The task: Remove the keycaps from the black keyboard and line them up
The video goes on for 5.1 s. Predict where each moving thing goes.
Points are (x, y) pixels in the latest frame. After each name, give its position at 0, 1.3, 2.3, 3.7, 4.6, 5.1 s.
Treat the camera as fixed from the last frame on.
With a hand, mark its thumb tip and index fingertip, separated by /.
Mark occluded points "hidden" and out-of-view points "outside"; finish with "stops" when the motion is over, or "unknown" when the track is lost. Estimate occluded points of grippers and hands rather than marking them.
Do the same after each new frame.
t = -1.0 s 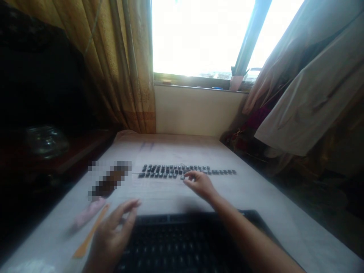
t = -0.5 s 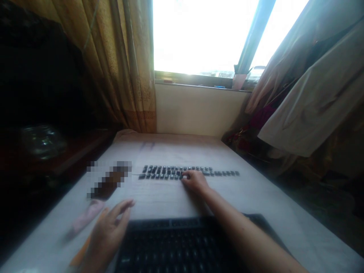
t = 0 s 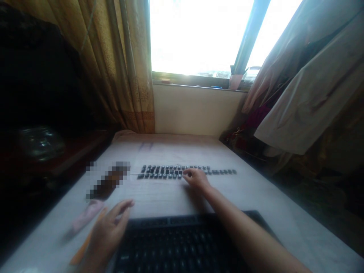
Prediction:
wire keycap puller: (188, 173) (207, 217) (212, 207) (179, 264) (193, 175) (195, 175)
small black keycap: hidden hidden (197, 227) (174, 247) (185, 177) (186, 178)
left hand: (128, 210)/(131, 204) (132, 212)/(133, 208) (135, 213)/(135, 208) (176, 248)/(174, 244) (129, 209)/(130, 202) (131, 210)/(133, 204)
right hand: (183, 176)/(182, 175) (199, 229)/(197, 231) (202, 210)/(201, 214) (178, 248)/(172, 246) (187, 179)/(186, 177) (187, 178)/(186, 177)

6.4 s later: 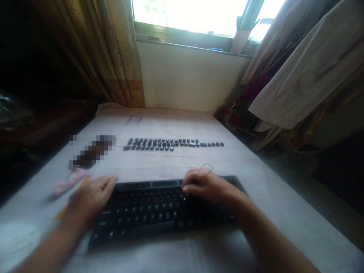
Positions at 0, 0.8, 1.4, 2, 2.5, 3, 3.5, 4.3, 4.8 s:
wire keycap puller: (196, 180) (187, 186) (197, 172) (182, 193) (171, 201) (184, 178) (185, 147) (186, 146) (212, 148)
small black keycap: hidden hidden (183, 190) (160, 208) (153, 205) (166, 176) (177, 147) stops
left hand: (113, 179)/(115, 183) (114, 178)/(115, 184) (114, 180)/(115, 182) (164, 212)/(165, 205) (160, 210)/(158, 202) (140, 199)/(144, 185) (107, 174)/(108, 167) (110, 174)/(114, 170) (111, 176)/(115, 173)
right hand: (183, 190)/(183, 192) (176, 196)/(179, 196) (183, 176)/(186, 184) (162, 199)/(165, 208) (163, 203)/(157, 201) (171, 179)/(167, 174) (179, 150)/(177, 147) (179, 147)/(179, 146) (207, 142)/(198, 161)

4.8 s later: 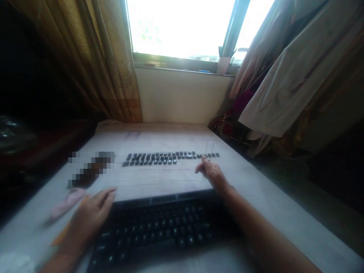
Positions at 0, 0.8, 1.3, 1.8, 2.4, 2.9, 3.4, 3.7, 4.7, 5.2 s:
wire keycap puller: (207, 161) (198, 190) (193, 198) (195, 193) (194, 191) (194, 196) (185, 205) (195, 173) (186, 159) (208, 157)
small black keycap: hidden hidden hidden hidden (180, 200) (179, 203) (173, 203) (185, 173) (180, 161) (180, 161)
left hand: (111, 195)/(114, 191) (110, 195)/(112, 193) (110, 195)/(112, 193) (112, 196)/(114, 193) (158, 207)/(158, 197) (179, 208)/(178, 206) (179, 209)/(176, 206) (150, 188)/(151, 179) (121, 179)/(122, 183) unknown
right hand: (202, 156)/(195, 174) (192, 200)/(188, 200) (188, 205)/(185, 209) (189, 197)/(188, 203) (187, 194)/(182, 198) (188, 196)/(183, 197) (176, 210)/(171, 206) (187, 176)/(185, 173) (181, 159)/(182, 158) (202, 150)/(197, 166)

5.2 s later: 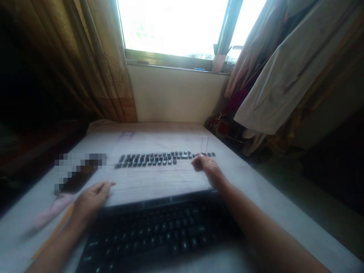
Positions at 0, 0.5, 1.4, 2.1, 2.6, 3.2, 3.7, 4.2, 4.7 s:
wire keycap puller: (202, 158) (199, 186) (196, 200) (197, 185) (188, 206) (177, 214) (190, 167) (185, 159) (188, 159)
small black keycap: hidden hidden hidden (185, 205) (167, 212) (165, 215) (182, 167) (180, 162) (180, 161)
right hand: (197, 151)/(192, 167) (189, 195)/(192, 199) (188, 209)/(185, 213) (187, 191)/(187, 200) (179, 208)/(172, 212) (173, 216)/(168, 211) (185, 171)/(182, 168) (182, 163)/(179, 160) (182, 161)/(181, 159)

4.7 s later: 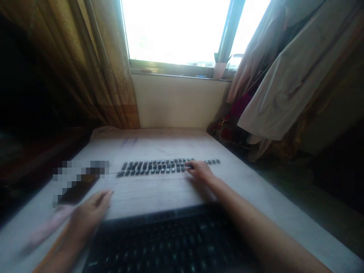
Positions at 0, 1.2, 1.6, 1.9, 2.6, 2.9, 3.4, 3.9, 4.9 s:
wire keycap puller: (192, 167) (216, 209) (213, 219) (215, 216) (224, 200) (216, 219) (197, 231) (194, 229) (197, 210)
wide black keycap: hidden hidden hidden hidden (206, 223) (194, 223) (173, 228) (168, 230) (169, 226)
left hand: (110, 195)/(110, 196) (112, 196)/(111, 196) (112, 197)/(111, 196) (111, 196)/(111, 196) (110, 196)/(111, 196) (142, 212)/(140, 201) (169, 244)/(170, 221) (166, 242)/(167, 226) (163, 240)/(164, 225)
right hand: (186, 168)/(184, 166) (210, 219)/(207, 221) (206, 230)/(204, 233) (207, 225)/(205, 228) (214, 204)/(213, 209) (206, 220)/(201, 223) (186, 233)/(180, 235) (180, 236)/(173, 240) (191, 208)/(187, 213)

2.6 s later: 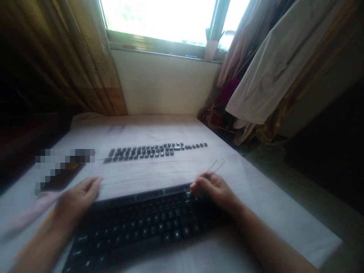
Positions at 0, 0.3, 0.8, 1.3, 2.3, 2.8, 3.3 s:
wire keycap puller: (205, 176) (196, 191) (178, 201) (175, 200) (178, 184) (170, 193) (184, 151)
wide black keycap: (189, 196) (177, 197) (153, 206) (146, 209) (148, 207) (149, 202) (178, 156)
left hand: (96, 181)/(98, 182) (129, 192)/(127, 183) (155, 216)/(156, 198) (152, 215)/(154, 202) (149, 213)/(151, 201) (149, 214)/(151, 193) (127, 192)/(128, 179)
right hand: (196, 180)/(196, 184) (187, 193)/(183, 195) (168, 204)/(162, 206) (163, 206)/(156, 211) (172, 183)/(170, 188) (161, 208)/(156, 199) (178, 155)/(178, 153)

